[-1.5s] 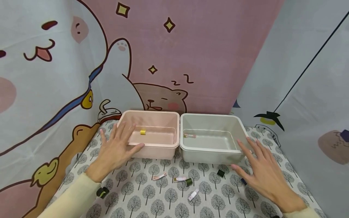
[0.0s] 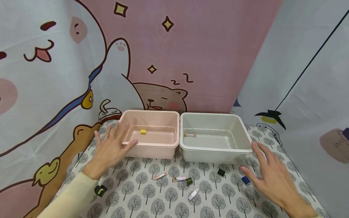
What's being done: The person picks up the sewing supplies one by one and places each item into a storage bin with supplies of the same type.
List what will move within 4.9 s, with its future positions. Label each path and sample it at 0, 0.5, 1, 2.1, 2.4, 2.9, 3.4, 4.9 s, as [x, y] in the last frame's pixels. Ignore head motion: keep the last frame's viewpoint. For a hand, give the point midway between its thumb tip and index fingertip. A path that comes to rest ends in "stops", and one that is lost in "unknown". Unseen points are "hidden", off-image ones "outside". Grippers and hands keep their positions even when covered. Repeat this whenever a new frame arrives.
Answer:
blue thread spool: [245, 180] [245, 180] [245, 180] [245, 180] [245, 180] [245, 181] [245, 182] [234, 173]
right hand: [251, 156] [256, 159] [254, 164] [245, 179] [245, 182] [245, 185] [247, 186] [236, 176]

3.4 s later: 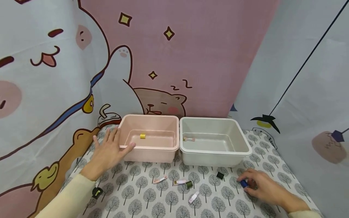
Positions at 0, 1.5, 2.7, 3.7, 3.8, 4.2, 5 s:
blue thread spool: [244, 183] [234, 174] [209, 152] [184, 135] [182, 134] [174, 130] [165, 124]
right hand: [245, 187] [235, 177] [211, 155] [185, 137] [183, 136] [176, 132] [165, 125]

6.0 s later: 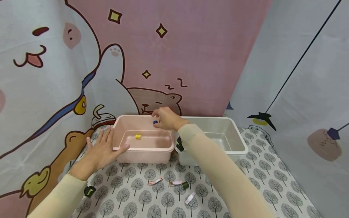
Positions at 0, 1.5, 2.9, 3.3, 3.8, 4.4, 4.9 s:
blue thread spool: [155, 122] [158, 142] stops
right hand: [156, 122] [171, 136] [190, 165] [190, 178] [193, 189] [193, 197] [193, 199]

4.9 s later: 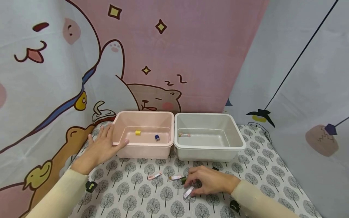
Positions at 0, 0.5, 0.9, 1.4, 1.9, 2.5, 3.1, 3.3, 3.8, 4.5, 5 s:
white and pink thread snips: [189, 192] [188, 192] [188, 192] [189, 191] [189, 189] [189, 181] [190, 175] [190, 173] [191, 170] [191, 164] [193, 156]
right hand: [191, 194] [193, 195] [192, 194] [193, 193] [194, 192] [195, 183] [196, 177] [196, 176] [197, 173] [198, 167] [199, 160]

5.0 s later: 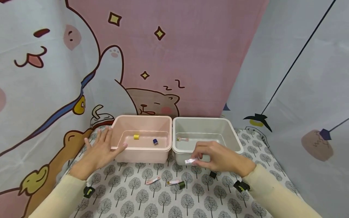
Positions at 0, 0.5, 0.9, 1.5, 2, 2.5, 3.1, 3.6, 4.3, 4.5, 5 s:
white and pink thread snips: [191, 160] [192, 154] [193, 145] [195, 135] [195, 130] [194, 126] [195, 123] [196, 121] [190, 138] stops
right hand: [197, 164] [198, 156] [200, 148] [202, 137] [201, 132] [200, 128] [200, 125] [201, 123] stops

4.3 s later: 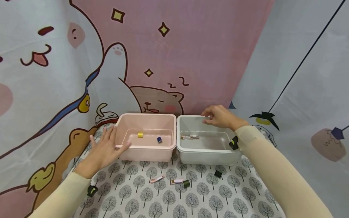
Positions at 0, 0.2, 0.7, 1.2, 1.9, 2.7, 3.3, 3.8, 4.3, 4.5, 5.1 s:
right hand: [206, 119] [206, 120] [207, 120] [209, 122] [210, 128] [212, 136] [212, 140] [213, 143] [214, 150] [215, 153] [216, 166]

